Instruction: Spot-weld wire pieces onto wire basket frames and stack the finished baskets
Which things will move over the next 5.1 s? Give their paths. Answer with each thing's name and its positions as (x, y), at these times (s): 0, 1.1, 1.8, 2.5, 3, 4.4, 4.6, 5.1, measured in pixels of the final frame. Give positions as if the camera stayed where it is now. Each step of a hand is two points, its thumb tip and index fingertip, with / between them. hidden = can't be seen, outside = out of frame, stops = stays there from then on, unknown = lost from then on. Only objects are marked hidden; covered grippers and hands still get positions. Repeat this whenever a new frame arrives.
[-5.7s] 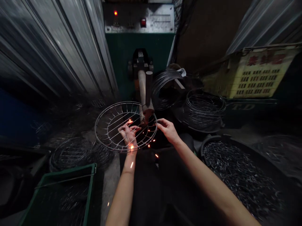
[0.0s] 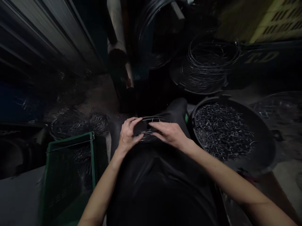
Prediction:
round wire basket frame: (148, 129) (133, 103) (130, 98) (133, 90) (139, 104) (135, 108) (133, 106) (132, 100)
left hand: (143, 131)/(141, 118) (125, 109)/(119, 98) (123, 103)/(117, 92) unknown
right hand: (153, 130)/(149, 124) (137, 106)/(129, 106) (134, 100)/(126, 99) (150, 100)/(141, 94) (211, 115)/(210, 117) (140, 107)/(132, 106) (137, 106)/(131, 105) (136, 102)/(128, 103)

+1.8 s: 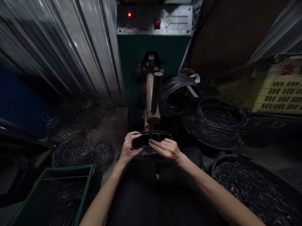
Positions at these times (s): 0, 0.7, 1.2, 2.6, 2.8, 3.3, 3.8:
round wire basket frame: (151, 143) (156, 138) (157, 149) (155, 155) (154, 153) (153, 146) (153, 142)
right hand: (155, 146)/(148, 145) (171, 150)/(162, 142) (238, 179)/(238, 183) (160, 156)/(153, 152) (159, 156)/(153, 153) (157, 150)/(149, 148) (156, 148)/(148, 146)

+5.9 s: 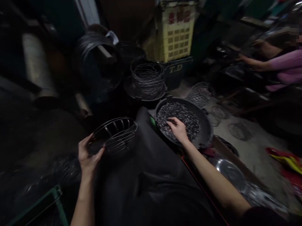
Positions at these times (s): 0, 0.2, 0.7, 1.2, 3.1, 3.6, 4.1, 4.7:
round wire basket frame: (113, 135) (113, 138) (105, 140) (100, 137) (110, 138) (118, 147) (109, 140) (106, 141)
short bent wire piece: hidden (137, 131) (102, 134) (95, 132) hidden hidden hidden hidden
left hand: (104, 145)/(91, 135) (104, 144)/(95, 134) (98, 147)/(92, 134) (93, 146)/(84, 135) (102, 147)/(88, 138) (102, 152)/(95, 141) (96, 148)/(90, 134) (95, 151)/(92, 134)
right hand: (167, 122)/(166, 121) (142, 133)/(140, 129) (109, 140)/(102, 139) (102, 140)/(96, 142) (165, 120)/(166, 119) (165, 117)/(165, 117) unknown

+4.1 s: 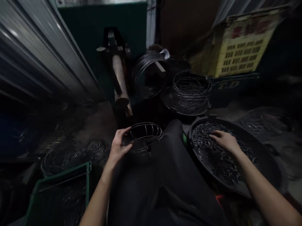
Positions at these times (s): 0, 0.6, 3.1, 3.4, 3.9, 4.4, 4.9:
round wire basket frame: (143, 138) (140, 138) (144, 145) (146, 145) (143, 140) (141, 137) (138, 134)
left hand: (131, 141)/(130, 128) (130, 143)/(132, 129) (136, 152)/(134, 137) (135, 148)/(134, 135) (134, 145)/(135, 132) (131, 142)/(131, 129) (128, 141)/(129, 129)

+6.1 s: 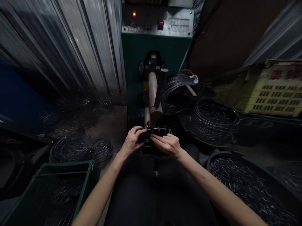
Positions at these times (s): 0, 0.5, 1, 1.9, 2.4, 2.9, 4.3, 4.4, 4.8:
round wire basket frame: (154, 136) (152, 135) (155, 143) (158, 148) (162, 153) (159, 149) (151, 135) (149, 136) (155, 146)
left hand: (142, 140)/(146, 130) (142, 140)/(142, 126) (144, 147)/(137, 134) (148, 150)/(148, 136) (151, 153)/(156, 141) (149, 151)/(150, 138) (140, 142)/(138, 127) (138, 141)/(133, 126) (142, 149)/(134, 135)
right hand: (156, 141)/(150, 138) (155, 141)/(150, 136) (222, 207)/(219, 206) (195, 172)/(190, 169) (165, 154)/(161, 148) (162, 150)/(156, 148) (163, 143)/(155, 140) (182, 150)/(177, 144) (225, 213)/(222, 210)

